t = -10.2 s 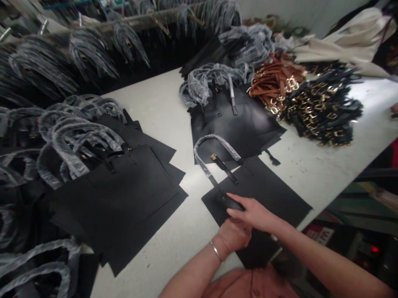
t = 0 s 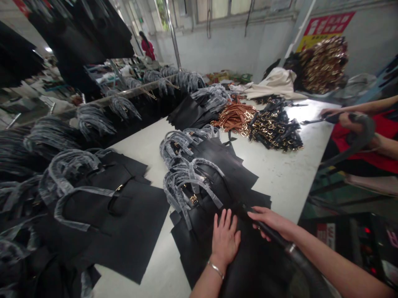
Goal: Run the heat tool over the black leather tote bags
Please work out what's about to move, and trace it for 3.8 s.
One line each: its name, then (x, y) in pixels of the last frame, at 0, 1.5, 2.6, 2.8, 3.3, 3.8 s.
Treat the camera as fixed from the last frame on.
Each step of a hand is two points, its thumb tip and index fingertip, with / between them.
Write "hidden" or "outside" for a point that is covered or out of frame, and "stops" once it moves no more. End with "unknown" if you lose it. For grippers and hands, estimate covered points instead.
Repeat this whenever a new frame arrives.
black heat tool nozzle with hose: (256, 222) (306, 217) (283, 203) (285, 201) (288, 192) (314, 214)
left hand: (241, 232)/(238, 217) (231, 213)/(232, 201) (255, 228)/(253, 213) (255, 227)/(252, 212) (252, 197)/(255, 198) (257, 185)/(256, 185)
right hand: (245, 211)/(245, 212) (298, 215)/(295, 206) (268, 190)/(267, 194) (269, 188)/(270, 194) (283, 185)/(280, 181) (309, 208)/(308, 207)

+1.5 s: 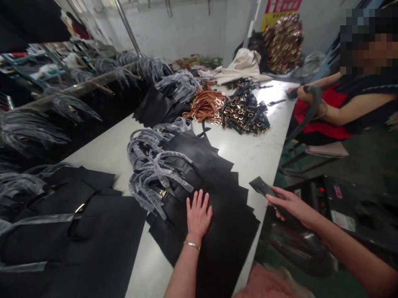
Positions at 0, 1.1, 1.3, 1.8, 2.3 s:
black heat tool nozzle with hose: (274, 197) (255, 188) (256, 185) (258, 176) (280, 191)
left hand: (210, 207)/(209, 194) (232, 216)/(229, 202) (232, 216)/(229, 201) (228, 187)/(231, 187) (233, 173)/(232, 174)
right hand: (266, 197)/(264, 188) (240, 178)/(241, 181) (241, 176)/(243, 181) (252, 170)/(252, 167) (276, 188)/(276, 185)

